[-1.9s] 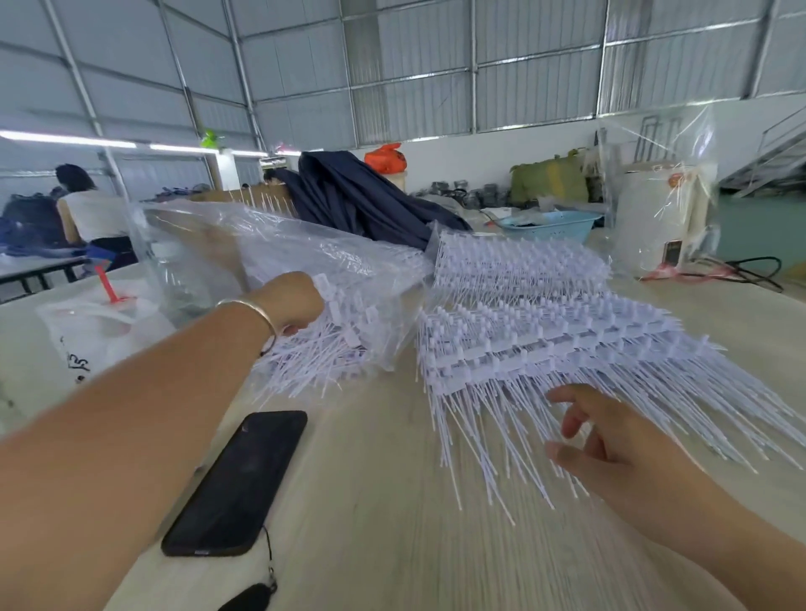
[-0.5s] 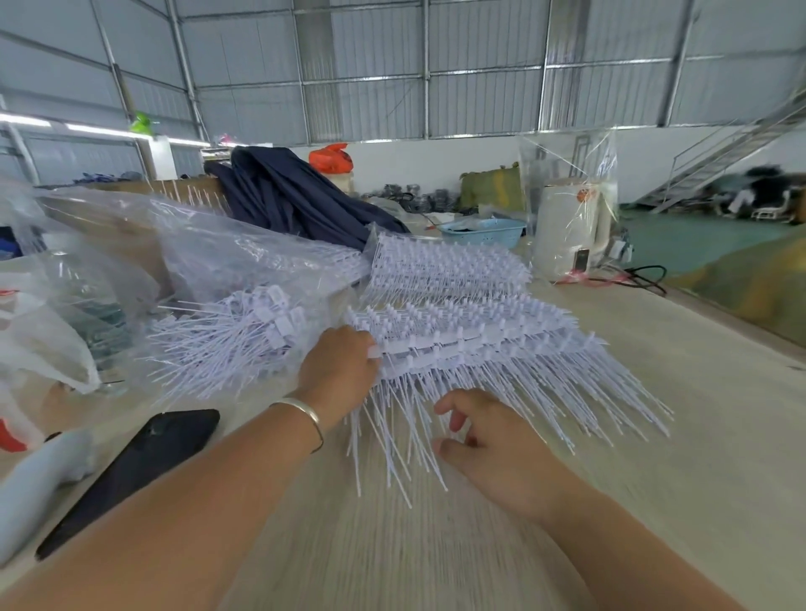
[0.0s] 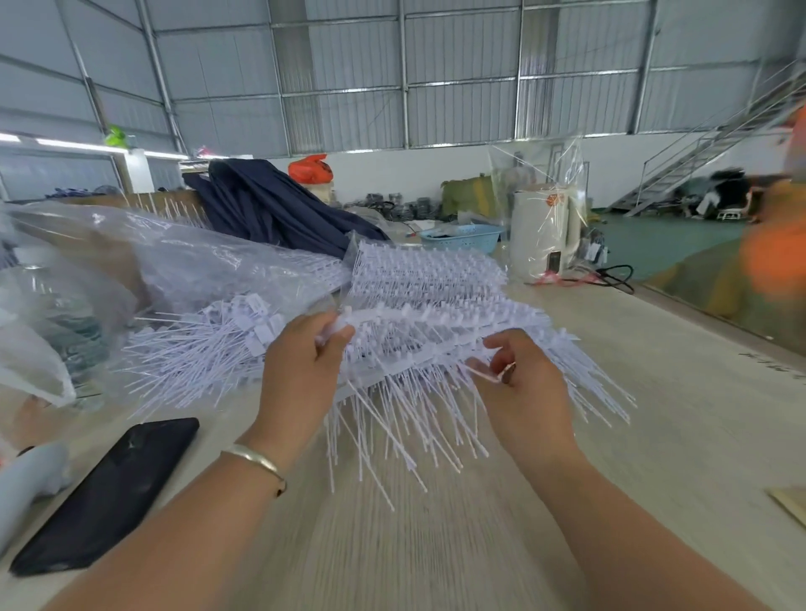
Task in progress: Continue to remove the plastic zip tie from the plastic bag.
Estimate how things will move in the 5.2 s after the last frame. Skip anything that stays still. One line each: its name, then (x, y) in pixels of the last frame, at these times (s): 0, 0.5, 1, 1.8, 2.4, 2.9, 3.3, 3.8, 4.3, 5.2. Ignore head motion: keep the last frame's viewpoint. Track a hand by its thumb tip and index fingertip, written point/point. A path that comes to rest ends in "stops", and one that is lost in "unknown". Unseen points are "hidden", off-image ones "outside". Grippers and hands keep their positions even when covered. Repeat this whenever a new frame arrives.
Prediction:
strip of white zip ties: (422, 321) (415, 329) (402, 309) (419, 301) (437, 369) (454, 414) (469, 424) (450, 405) (437, 408) (439, 400)
left hand: (345, 322)/(346, 324) (322, 353)/(340, 363) (351, 349)/(344, 365) (347, 379)/(347, 361) (348, 383)/(351, 374) (373, 392)/(382, 394) (389, 378)/(399, 363) (391, 381)/(398, 376) (406, 379)/(400, 387) (382, 379)/(346, 391)
right hand: (469, 356)/(481, 342) (463, 375)/(481, 351) (501, 340)/(488, 319) (512, 335)/(490, 313) (507, 375)/(513, 390) (482, 384)/(500, 408) (416, 388)/(418, 406) (417, 378)/(433, 398) (410, 383)/(423, 405) (435, 381)/(435, 396)

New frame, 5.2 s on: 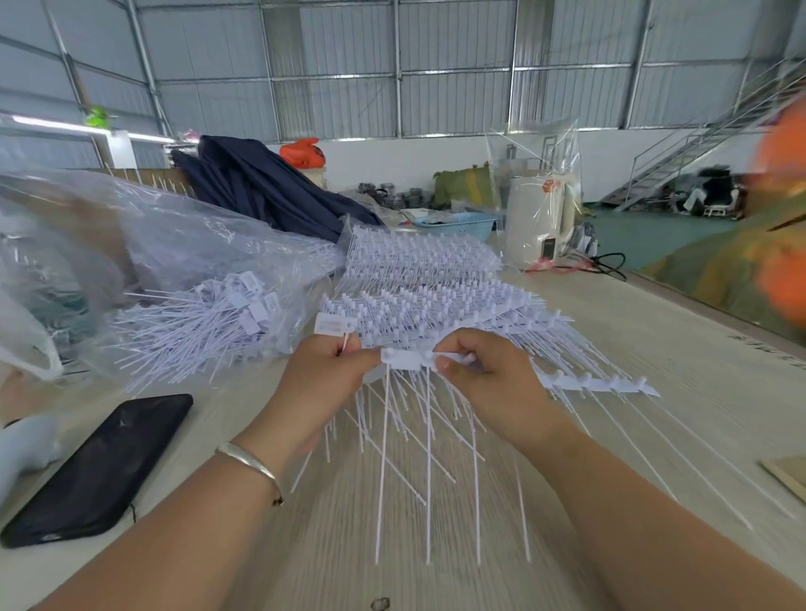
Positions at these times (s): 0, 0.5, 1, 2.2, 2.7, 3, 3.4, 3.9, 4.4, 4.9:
strip of white zip ties: (443, 368) (439, 370) (434, 357) (429, 360) (425, 363) (426, 358) (421, 356) (421, 355) (416, 364) (417, 357)
left hand: (382, 352)/(346, 363) (405, 330)/(395, 355) (393, 351)/(394, 356) (368, 317)/(371, 362) (392, 350)/(393, 353) (394, 352)/(392, 356) (414, 354)/(404, 370) (391, 332)/(370, 355) (384, 315)/(376, 366) (398, 344)/(398, 360)
right hand: (436, 355)/(436, 369) (428, 350)/(422, 359) (436, 332)/(458, 364) (439, 349)/(430, 346) (432, 353)/(442, 354) (437, 343)/(446, 360) (418, 352)/(423, 366) (448, 345)/(438, 340) (441, 358)/(434, 355) (439, 346)/(440, 354)

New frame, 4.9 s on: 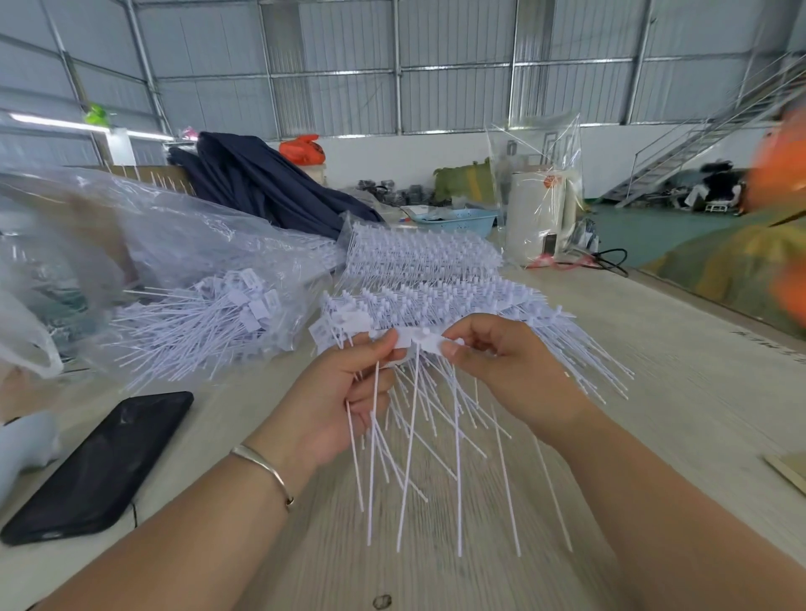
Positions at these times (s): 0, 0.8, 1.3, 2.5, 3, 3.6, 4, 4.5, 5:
strip of white zip ties: (418, 353) (421, 351) (407, 361) (413, 356) (409, 356) (370, 354) (411, 361) stops
left hand: (399, 340)/(400, 356) (403, 333)/(403, 358) (427, 355)/(431, 356) (416, 337)/(393, 365) (404, 339)/(406, 360) (378, 364)/(340, 355) (395, 321)/(397, 356) (410, 362)/(407, 372) (439, 360)/(430, 383)
right hand: (441, 342)/(441, 350) (442, 331)/(439, 325) (429, 350)/(428, 341) (433, 342)/(434, 354) (445, 337)/(445, 347) (476, 334)/(462, 339) (457, 346)/(445, 346) (443, 338)/(455, 355) (425, 347)/(425, 361)

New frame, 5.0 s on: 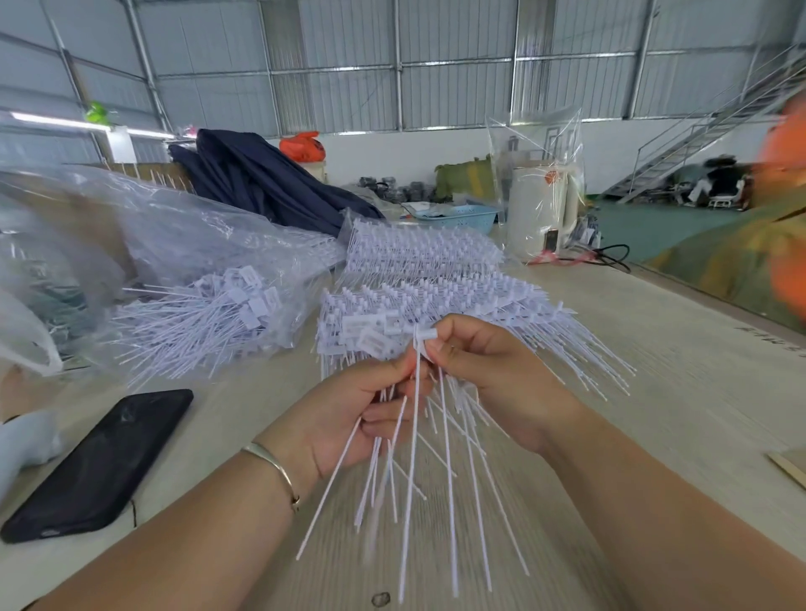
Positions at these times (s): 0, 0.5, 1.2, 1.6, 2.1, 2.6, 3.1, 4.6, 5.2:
strip of white zip ties: (405, 353) (406, 353) (398, 356) (396, 356) (397, 354) (390, 355) (380, 348) (376, 355) (382, 371)
left hand: (437, 356)/(428, 380) (397, 331)/(415, 359) (413, 354)/(410, 358) (418, 351)/(424, 361) (414, 334)/(391, 364) (444, 362)/(430, 369) (415, 342)/(391, 353) (414, 366)/(396, 381) (411, 402)/(404, 416)
right hand: (424, 343)/(423, 357) (450, 349)/(444, 342) (436, 347)/(432, 344) (431, 353)/(430, 338) (438, 347)/(435, 324) (428, 359)/(433, 341) (445, 340)/(437, 343) (444, 357)/(445, 365) (438, 390)/(441, 399)

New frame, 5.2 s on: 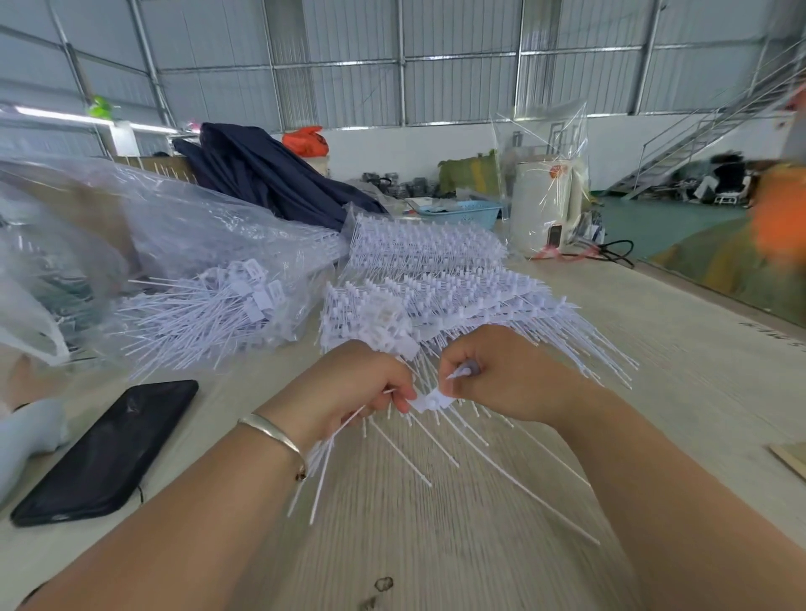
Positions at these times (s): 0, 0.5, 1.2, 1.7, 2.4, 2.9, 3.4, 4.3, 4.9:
strip of white zip ties: (385, 363) (382, 327) (315, 344) (370, 348) (375, 344) (379, 343) (386, 342) (380, 336) (378, 338)
left hand: (414, 394)/(408, 407) (400, 340)/(394, 351) (344, 325)/(346, 321) (386, 324)/(383, 345) (420, 334)/(414, 345) (415, 331)/(396, 339) (441, 333)/(436, 356) (435, 342)/(429, 359) (424, 332)/(431, 351)
right hand: (441, 382)/(444, 391) (457, 354)/(455, 356) (470, 328)/(475, 333) (455, 359)/(431, 344) (443, 338)/(431, 328) (440, 331)/(440, 343) (436, 336)/(419, 342) (450, 332)/(451, 338) (454, 319)/(457, 340)

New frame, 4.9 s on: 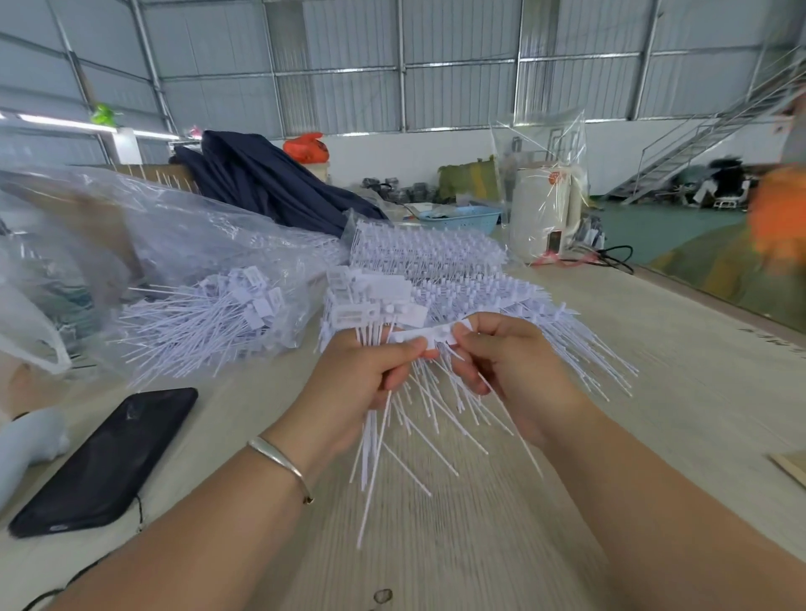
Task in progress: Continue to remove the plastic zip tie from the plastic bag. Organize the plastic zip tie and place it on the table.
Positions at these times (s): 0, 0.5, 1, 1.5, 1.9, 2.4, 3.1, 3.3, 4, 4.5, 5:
strip of white zip ties: (378, 346) (361, 338) (386, 353) (360, 330) (390, 307) (218, 217) (208, 291) (210, 292) hidden hidden hidden
strip of white zip ties: (451, 320) (451, 320) (451, 320) (451, 320) (451, 320) (451, 320) (451, 320) (451, 320) (448, 331) (450, 343) (441, 331)
left hand: (423, 340)/(431, 359) (390, 316)/(395, 356) (415, 329)/(438, 353) (397, 323)/(403, 314) (423, 323)/(440, 355) (203, 250)/(201, 255) (184, 319)/(190, 300) (206, 298)/(200, 281) (409, 367)/(397, 372) (400, 381)/(429, 343) (352, 360)/(358, 366)
right hand: (453, 327)/(456, 348) (473, 315)/(479, 333) (437, 335)/(450, 343) (372, 419)/(374, 418) (401, 380)/(388, 389) (405, 370)/(417, 302) (393, 394)/(384, 345) (392, 395)/(379, 356) (431, 392)/(416, 348) (431, 365)/(429, 332) (458, 356)/(469, 306)

